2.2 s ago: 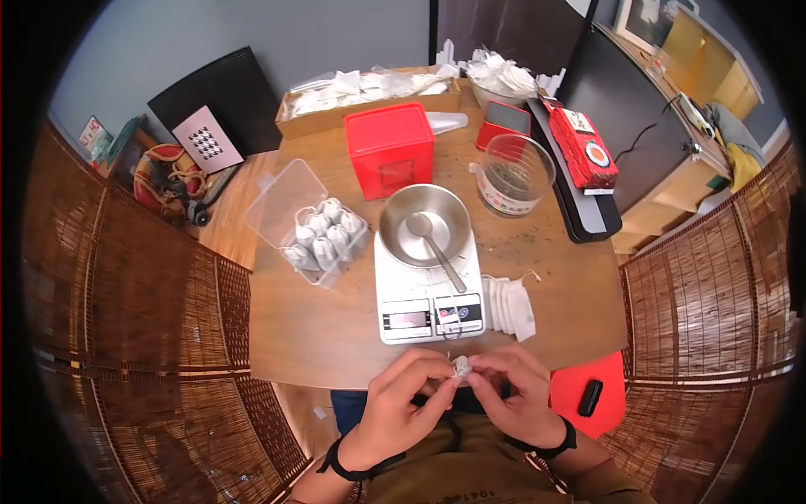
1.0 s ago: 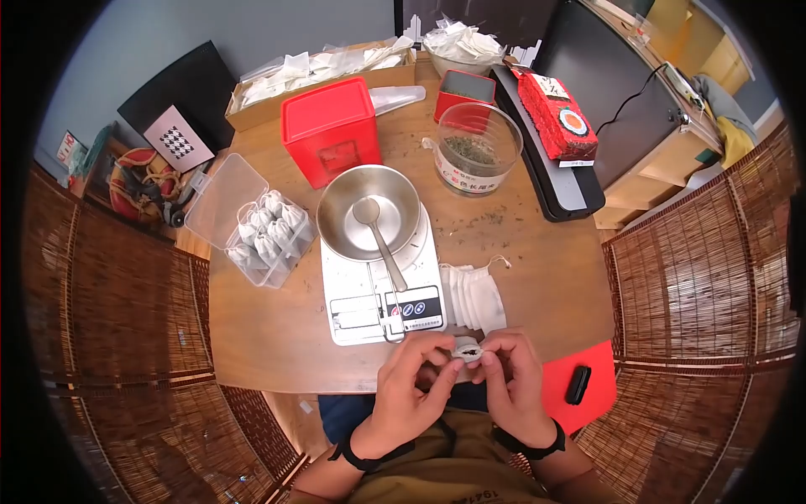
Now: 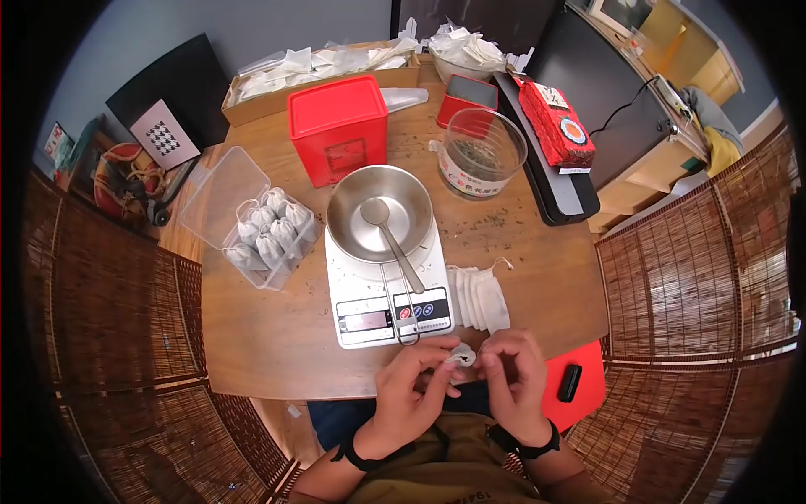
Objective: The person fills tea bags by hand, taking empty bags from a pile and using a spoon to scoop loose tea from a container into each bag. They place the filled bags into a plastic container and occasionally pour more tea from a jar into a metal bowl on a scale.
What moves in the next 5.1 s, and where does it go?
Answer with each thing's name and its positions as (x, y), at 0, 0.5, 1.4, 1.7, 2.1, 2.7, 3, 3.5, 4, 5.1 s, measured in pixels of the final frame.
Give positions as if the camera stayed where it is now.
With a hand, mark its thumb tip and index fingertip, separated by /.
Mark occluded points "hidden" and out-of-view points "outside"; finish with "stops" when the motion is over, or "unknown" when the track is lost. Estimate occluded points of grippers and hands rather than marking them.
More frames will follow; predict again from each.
white drawstring tea bag: (462, 357) (467, 360) (470, 361) (473, 365) (470, 363) (513, 126) (494, 127) stops
left hand: (448, 364)/(446, 353) (454, 368)/(459, 353) (458, 364)/(466, 352) (453, 366)/(459, 356) (450, 374)/(454, 339) (335, 329)/(321, 305) (329, 331)/(313, 311) (327, 333)/(314, 318) (325, 333)/(315, 321) (328, 336)/(319, 325)
right hand: (485, 354)/(488, 342) (481, 357)/(480, 350) (475, 363)/(476, 353) (483, 361)/(485, 347) (483, 369)/(482, 335) (528, 128)/(534, 111) (505, 122)/(510, 108) (506, 122)/(513, 117) stops

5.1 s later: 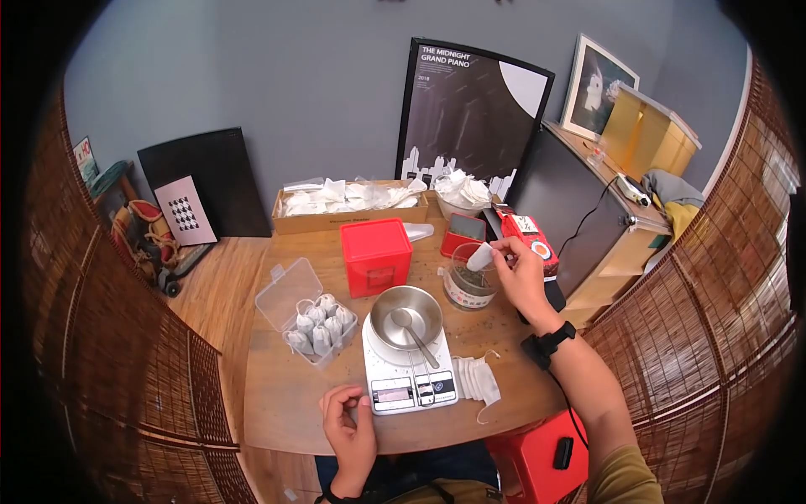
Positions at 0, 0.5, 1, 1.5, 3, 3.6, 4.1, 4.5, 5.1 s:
white drawstring tea bag: (480, 257) (482, 254) (487, 265) (486, 261) (487, 365) stops
white drawstring tea bag: (300, 341) (300, 341) (300, 341) (304, 342) (461, 420) (467, 426) (462, 425) stops
left hand: (367, 401)/(361, 392) (365, 400)/(358, 390) (328, 372)/(309, 351) (327, 364)/(303, 335) (457, 435)/(466, 420) (457, 432)/(459, 421) (455, 432)/(452, 420) (458, 434)/(457, 421) (454, 430)/(451, 424)
right hand: (494, 253)/(495, 248) (497, 251)/(498, 247) (504, 255)/(504, 252) (502, 261)/(502, 257) (475, 435)/(477, 420) (475, 430)/(478, 421) stops

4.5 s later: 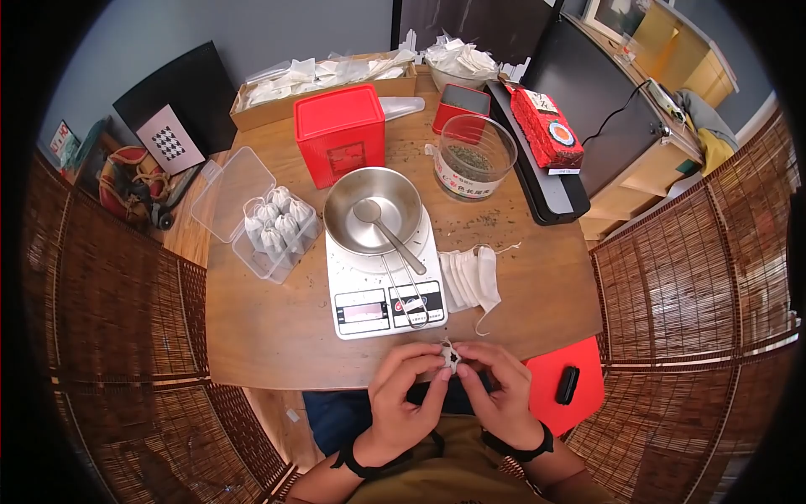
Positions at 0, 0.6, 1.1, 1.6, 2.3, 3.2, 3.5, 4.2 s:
white drawstring tea bag: (451, 358) (447, 355) (450, 362) (448, 358) (443, 361) (447, 363) (443, 368) (519, 212)
left hand: (442, 373)/(441, 357) (436, 368)/(432, 360) (443, 373)/(440, 362) (433, 369)/(430, 356) (438, 372)/(431, 365) (440, 384)/(435, 356) (443, 377)/(441, 342) (424, 378)/(390, 334)
right hand: (461, 368)/(462, 350) (461, 366)/(463, 356) (460, 364)/(461, 352) (458, 367)/(465, 349) (451, 373)/(456, 366) (461, 362)/(465, 361) (480, 356)/(473, 349) (549, 220)/(538, 206)

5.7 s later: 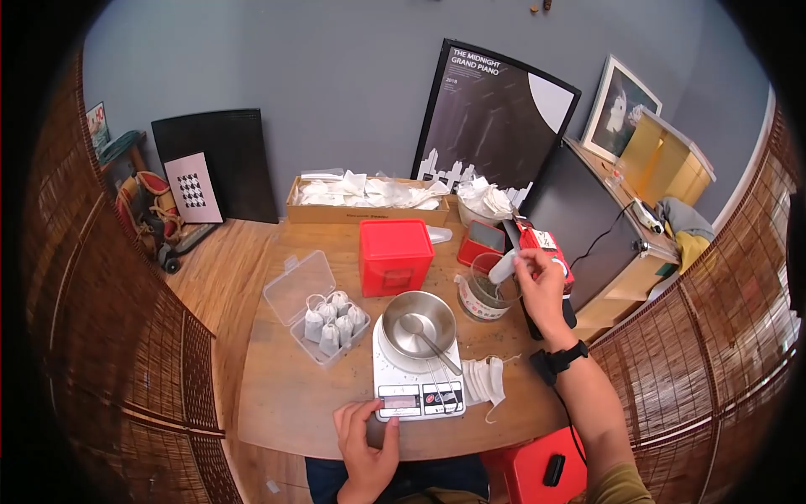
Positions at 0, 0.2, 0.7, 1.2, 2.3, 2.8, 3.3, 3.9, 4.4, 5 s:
white drawstring tea bag: (502, 268) (496, 277) (502, 270) (503, 271) (536, 286) (502, 385) (503, 375) stops
white drawstring tea bag: (329, 339) (329, 339) (329, 339) (329, 339) (327, 340) (362, 387) (447, 430) (455, 440) stops
right hand: (517, 260)/(518, 257) (511, 264)/(511, 260) (511, 272)/(512, 267) (518, 270)/(516, 268) (561, 287)/(556, 282) (511, 405)/(509, 391) (501, 429)/(503, 419) (467, 443)/(472, 432) (472, 440)/(478, 434) (471, 439)/(472, 427)

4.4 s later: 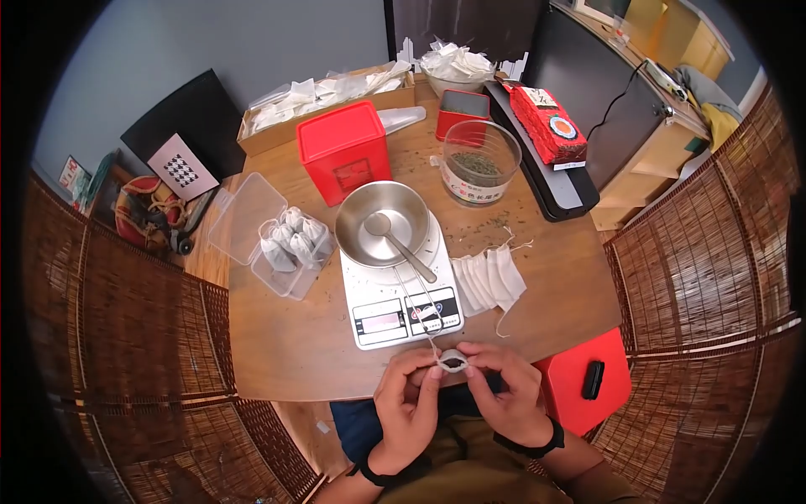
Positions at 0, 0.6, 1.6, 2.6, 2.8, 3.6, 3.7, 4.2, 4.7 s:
white drawstring tea bag: (452, 362) (452, 364) (451, 371) (492, 127) (483, 138) (478, 149) (478, 150) (478, 139) (484, 142)
left hand: (439, 371)/(437, 362) (446, 376)/(444, 365) (449, 387)/(429, 359) (372, 348)/(346, 329) stops
right hand: (469, 368)/(474, 360) (467, 367)/(464, 352) (466, 375)/(458, 342) (503, 127)/(507, 114) (494, 129)/(494, 117) (487, 140)/(490, 132) (484, 143)/(488, 137) (490, 124)/(494, 121) (499, 128)/(502, 127)

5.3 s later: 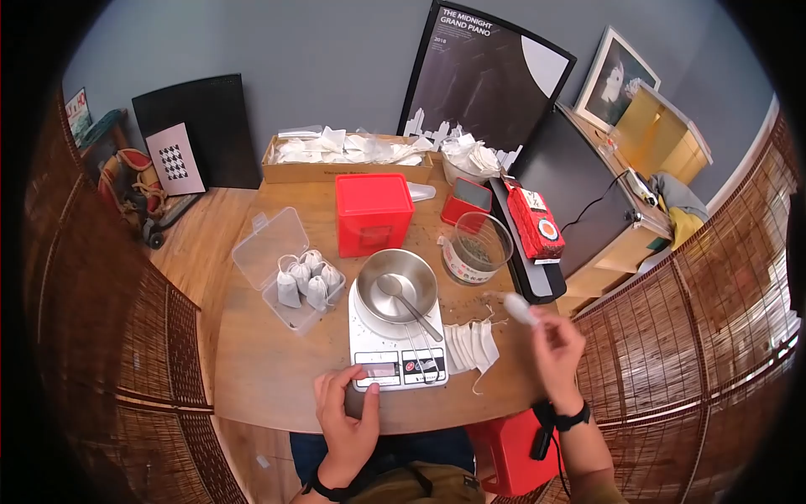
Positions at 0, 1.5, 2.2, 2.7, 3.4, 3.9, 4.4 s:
white drawstring tea bag: (520, 310) hidden (497, 338) stops
white drawstring tea bag: (316, 292) (311, 288) (435, 405) (432, 410) stops
left hand: (374, 388)/(361, 370) (365, 392)/(349, 372) (427, 412)/(427, 392) (427, 414)/(426, 404) (424, 417)/(425, 408) stops
right hand: (535, 324)/(536, 317) (325, 283)/(321, 274) (448, 411)/(436, 397) (450, 411)/(451, 395) (448, 433)/(450, 421) (446, 421)/(447, 413) (448, 415)/(451, 409)

